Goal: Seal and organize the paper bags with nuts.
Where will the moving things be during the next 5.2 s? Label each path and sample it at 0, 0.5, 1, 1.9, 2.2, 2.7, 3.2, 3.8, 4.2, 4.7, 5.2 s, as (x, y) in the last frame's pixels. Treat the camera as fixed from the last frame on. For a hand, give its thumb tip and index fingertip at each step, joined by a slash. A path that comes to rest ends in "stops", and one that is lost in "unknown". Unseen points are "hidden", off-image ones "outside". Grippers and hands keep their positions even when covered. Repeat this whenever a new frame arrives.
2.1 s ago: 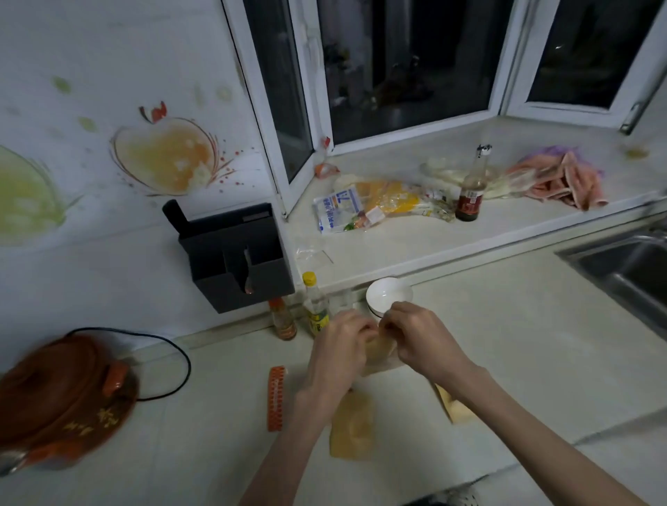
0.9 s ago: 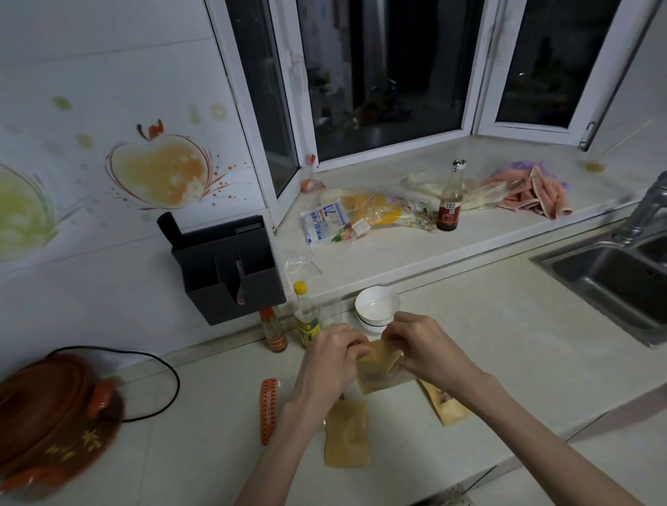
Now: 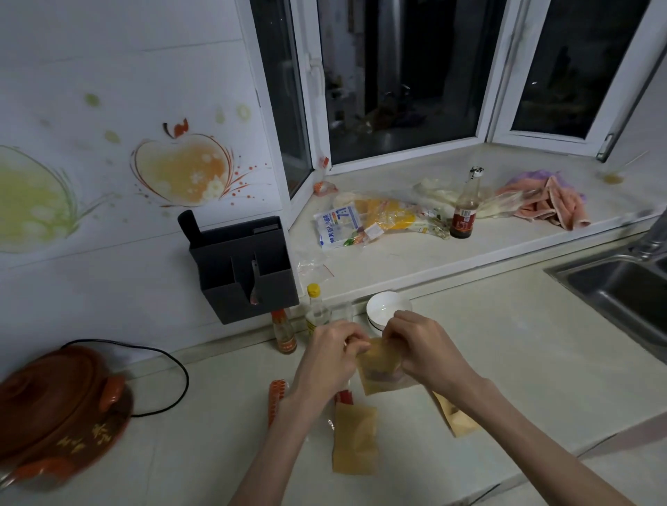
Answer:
brown paper bag with nuts: (382, 365) (381, 376) (393, 388) (405, 442) (402, 426) (382, 414) (391, 420) stops
brown paper bag with nuts: (455, 413) (455, 413) (455, 413) (455, 413) (455, 413) (454, 391) (461, 391) (457, 384) (452, 395) (413, 383) (411, 347)
left hand: (366, 341)/(369, 343) (369, 349)/(372, 350) (372, 354)/(375, 357) (401, 435)/(389, 423) (406, 425)/(396, 414) (421, 400)/(417, 390) (451, 379)/(445, 375) (443, 374)/(440, 365) (436, 384)/(438, 375) (406, 362)/(408, 360) (407, 320)/(408, 316)
right hand: (406, 355)/(387, 344) (404, 365)/(381, 353) (392, 356)/(394, 359) (413, 452)/(417, 437) (415, 430)/(418, 413) (470, 402)/(459, 403) (480, 385)/(467, 379) (467, 371)/(456, 359) (460, 381)/(463, 381) (422, 364)/(423, 366) (421, 320)/(419, 322)

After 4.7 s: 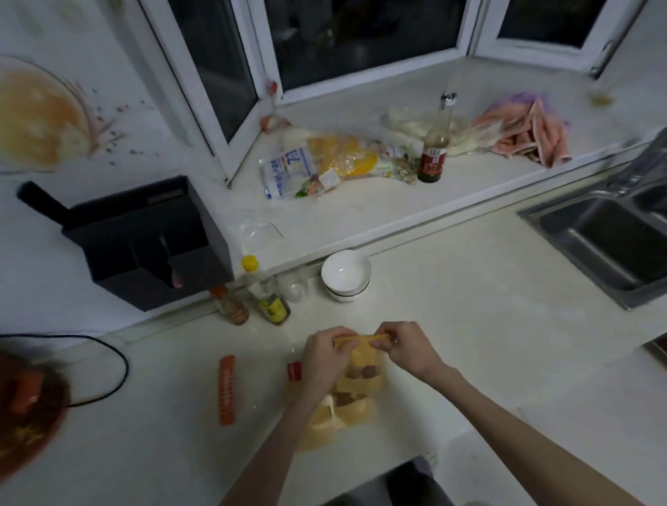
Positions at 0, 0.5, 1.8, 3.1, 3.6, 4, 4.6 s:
brown paper bag with nuts: (362, 365) (355, 335) (336, 323) (340, 329) (336, 331) (336, 350) (340, 368)
left hand: (356, 341)/(358, 338) (343, 314)/(345, 309) (306, 291)/(310, 300) (313, 314)/(315, 319) (301, 311)/(302, 313) (302, 327)/(302, 334) (306, 347)/(310, 356)
right hand: (374, 342)/(375, 345) (361, 312)/(359, 315) (332, 297)/(324, 299) (336, 331)/(326, 325) (339, 323)/(332, 326) (332, 339)/(331, 345) (323, 352)/(326, 355)

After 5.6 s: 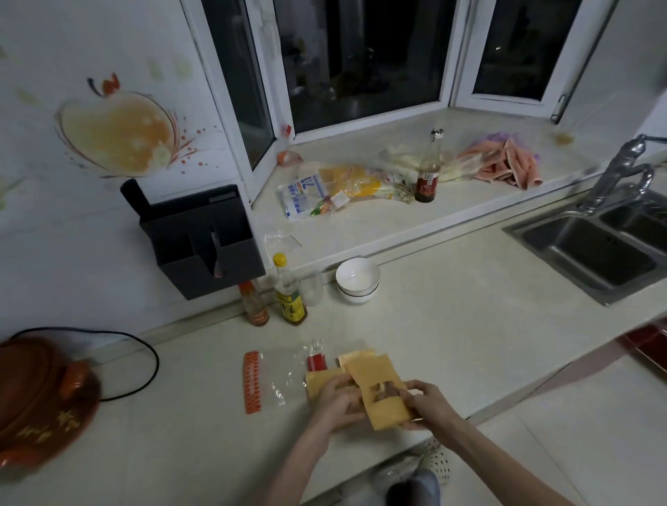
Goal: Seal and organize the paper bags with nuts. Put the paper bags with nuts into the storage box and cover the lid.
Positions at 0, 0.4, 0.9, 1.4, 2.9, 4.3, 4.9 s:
brown paper bag with nuts: (379, 390) (378, 381) (402, 388) stops
left hand: (365, 393)/(361, 380) (326, 427)/(324, 421) (319, 450)/(319, 444) (360, 478)/(357, 474) (583, 476)/(592, 481) outside outside
right hand: (397, 392)/(395, 394) (398, 396)/(392, 386) (433, 437)/(421, 433) outside outside outside outside

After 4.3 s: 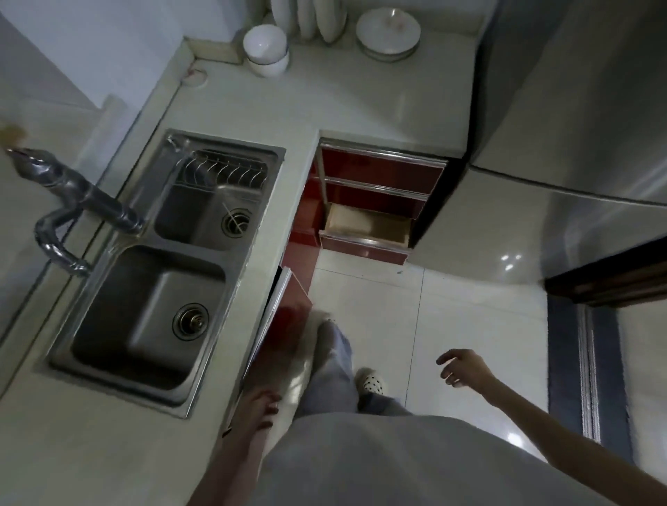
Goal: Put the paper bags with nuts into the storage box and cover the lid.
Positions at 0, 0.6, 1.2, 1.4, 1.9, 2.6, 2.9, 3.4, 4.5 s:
left hand: (274, 402)/(280, 393) (234, 264)/(242, 252) (237, 163)/(240, 148) (243, 144)/(247, 135) (237, 178)/(236, 174) (322, 347)/(315, 344) (411, 426)/(401, 424) (478, 505)/outside outside
right hand: (459, 375)/(442, 370) (379, 230)/(369, 229) (326, 107)/(317, 104) (327, 90)/(317, 87) (305, 114)/(296, 116) (282, 215)/(283, 227) (290, 308)/(298, 322) (289, 466)/(303, 483) outside

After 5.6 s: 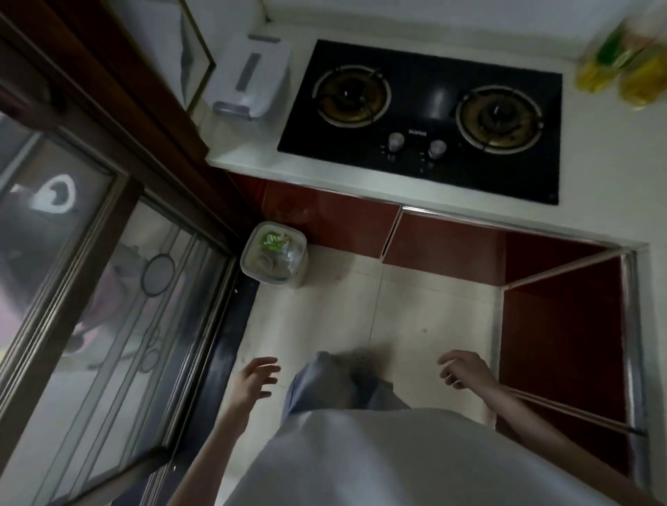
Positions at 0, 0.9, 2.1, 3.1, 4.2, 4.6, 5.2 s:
clear plastic storage box with gray latches: (253, 89) (253, 89) (292, 96) (629, 242) outside outside outside
white box lid with gray handle: (248, 72) (248, 72) (284, 69) (665, 227) outside outside outside
left hand: (269, 370)/(278, 364) (246, 177)/(249, 170) (238, 76)/(242, 96) (614, 154)/(592, 168) outside outside outside
right hand: (456, 370)/(440, 368) (338, 132)/(325, 134) (325, 40)/(334, 47) outside outside outside outside

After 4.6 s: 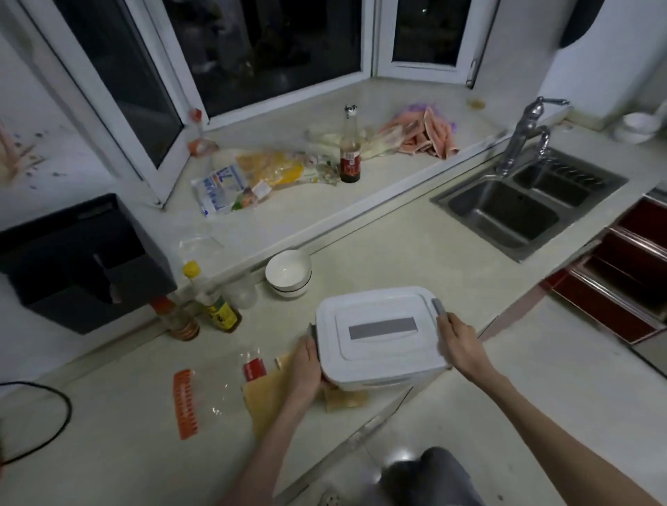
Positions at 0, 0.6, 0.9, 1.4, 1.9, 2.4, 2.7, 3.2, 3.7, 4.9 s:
brown paper bag with nuts: (345, 395) (345, 395) (345, 395) (345, 395) (345, 395) (345, 395) (345, 395) (345, 395) (345, 379) (331, 386)
brown paper bag with nuts: (265, 402) (265, 402) (265, 402) (265, 402) (265, 402) (265, 402) (265, 402) (265, 402) (265, 402) (281, 403)
clear plastic storage box with gray latches: (379, 347) (392, 288) (395, 299) (390, 295) (397, 291) (392, 293) stops
white box lid with gray handle: (382, 330) (392, 280) (396, 293) (391, 290) (440, 239) (465, 264) stops
left hand: (313, 335)/(323, 338) (349, 293)/(347, 296) (360, 309)/(364, 302) (353, 298)/(350, 302) (371, 267)/(365, 260) (367, 290)/(362, 279) (365, 295)/(362, 286) (300, 369)/(295, 363) (265, 417)/(268, 406) (282, 395)/(273, 394)
right hand: (441, 315)/(438, 332) (446, 257)/(436, 261) (449, 275)/(441, 271) (440, 259)/(444, 268) (481, 253)/(478, 254) (491, 291)/(493, 287) (469, 260)/(459, 258) (362, 298)/(350, 295) (344, 365)/(342, 369) (331, 372)/(332, 366)

